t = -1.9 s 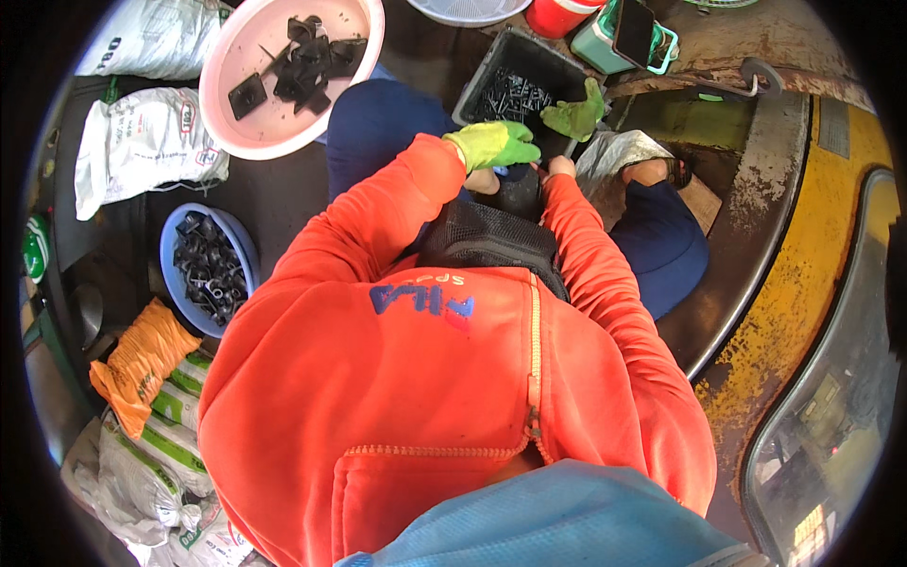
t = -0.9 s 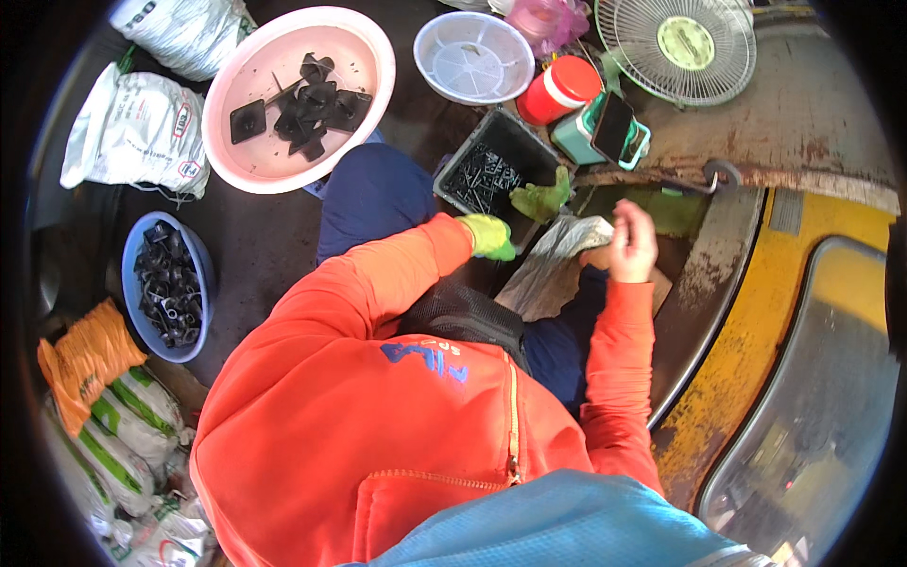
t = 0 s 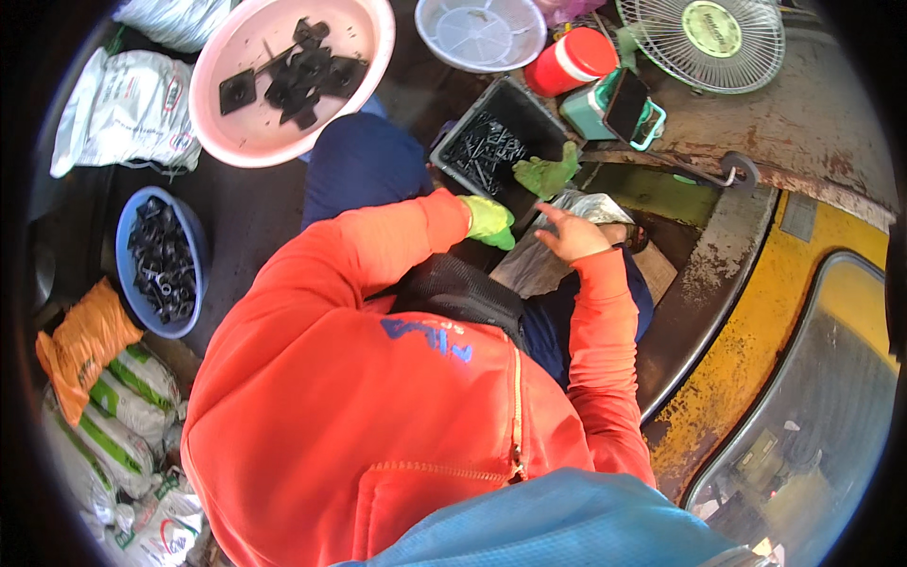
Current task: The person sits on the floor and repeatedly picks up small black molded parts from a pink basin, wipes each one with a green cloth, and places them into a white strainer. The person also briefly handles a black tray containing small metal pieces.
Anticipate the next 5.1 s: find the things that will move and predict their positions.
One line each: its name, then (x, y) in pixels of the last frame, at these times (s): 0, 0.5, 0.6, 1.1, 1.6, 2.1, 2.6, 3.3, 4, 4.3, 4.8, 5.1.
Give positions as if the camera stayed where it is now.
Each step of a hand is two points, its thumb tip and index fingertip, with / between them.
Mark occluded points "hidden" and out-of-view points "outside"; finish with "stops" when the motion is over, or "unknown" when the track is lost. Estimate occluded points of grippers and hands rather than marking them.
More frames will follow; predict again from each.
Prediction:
left hand: (508, 249)/(501, 234) (508, 249)/(505, 229) (505, 249)/(504, 230) (476, 240)/(504, 234) (473, 243)/(501, 238) (470, 247)/(498, 245) (473, 249)/(499, 245) (472, 256)/(499, 245) (463, 254)/(496, 248) (461, 244)/(500, 244) (469, 253)/(497, 242) (468, 251)/(495, 241)
right hand: (537, 235)/(539, 202) (543, 236)/(547, 204) (543, 236)/(548, 206) (544, 236)/(548, 205) (539, 233)/(544, 203) (534, 231)/(538, 202) (533, 230)/(537, 202) (531, 231)/(535, 200) (531, 238)/(535, 206) (534, 233)/(538, 201) (532, 231)/(538, 200) (542, 209)/(546, 206)

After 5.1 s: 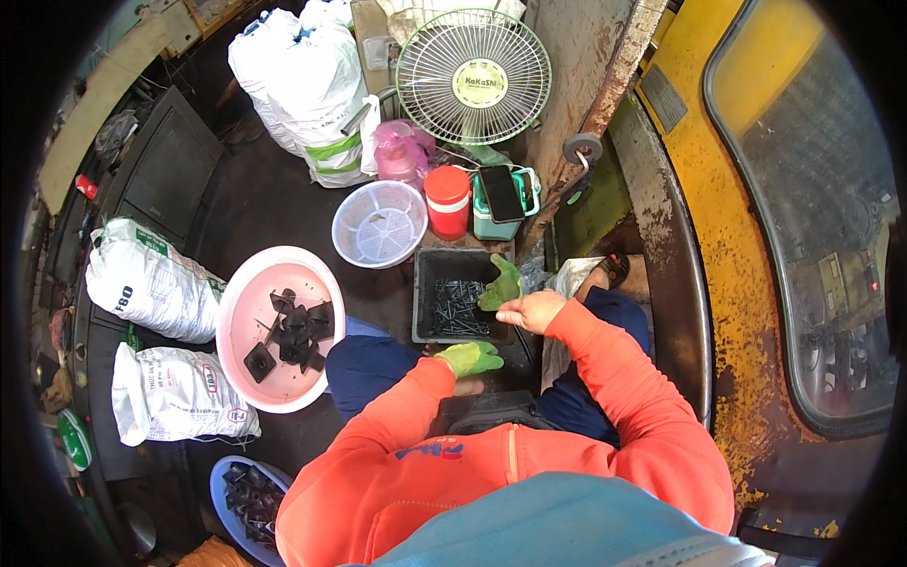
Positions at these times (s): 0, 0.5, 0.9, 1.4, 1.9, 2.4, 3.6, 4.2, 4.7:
right hand: (498, 318)/(509, 312) (550, 234)/(534, 237) (541, 247)/(543, 213) (548, 251)/(533, 238) (545, 259)/(536, 228) (528, 261)/(538, 244) (519, 266)/(517, 258) (523, 271)/(532, 282) (533, 288)/(509, 272)

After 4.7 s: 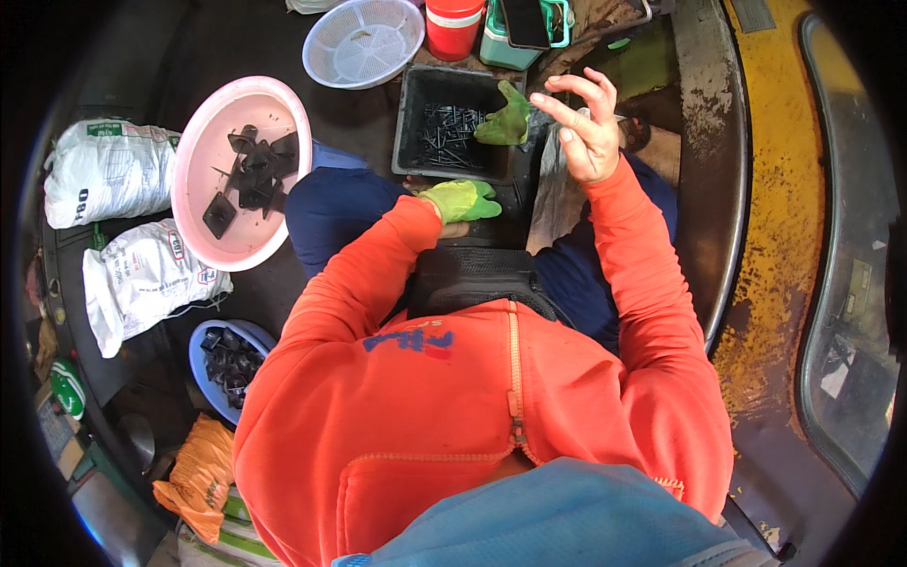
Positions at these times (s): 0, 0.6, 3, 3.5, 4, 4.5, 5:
left hand: (475, 228)/(497, 211) (503, 213)/(499, 203) unknown
right hand: (562, 129)/(533, 102) (534, 170)/(518, 140) (543, 167)/(529, 142) (543, 167)/(529, 141) (545, 168)/(531, 142) (542, 170)/(529, 144) (528, 177)/(513, 147)

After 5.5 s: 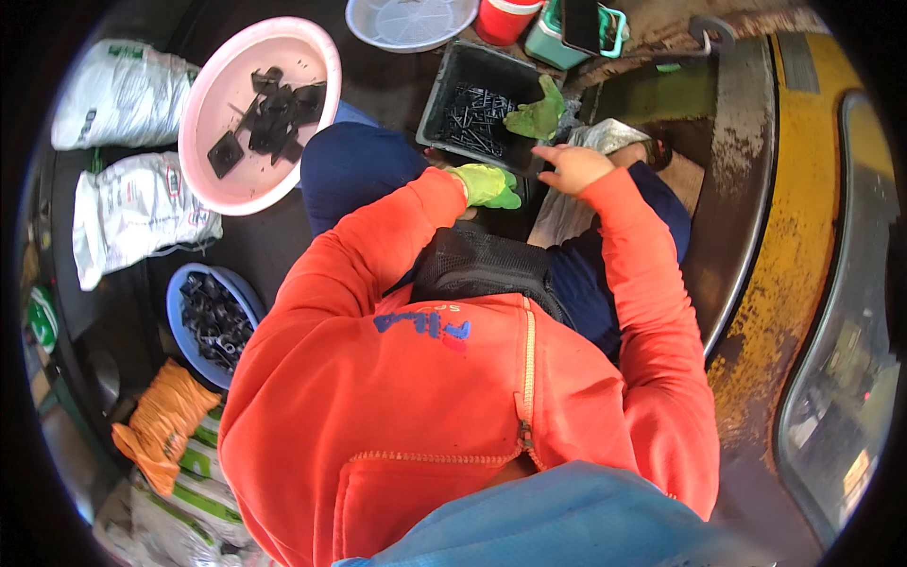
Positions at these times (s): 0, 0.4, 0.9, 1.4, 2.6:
left hand: (489, 208)/(513, 197) (480, 211)/(499, 191) (477, 214)/(491, 200) (488, 84)/(519, 98) (513, 128)/(527, 113)
right hand: (541, 180)/(534, 151) (509, 225)/(507, 213) (507, 212)/(510, 202) (549, 144)/(551, 119) (523, 148)/(486, 100)

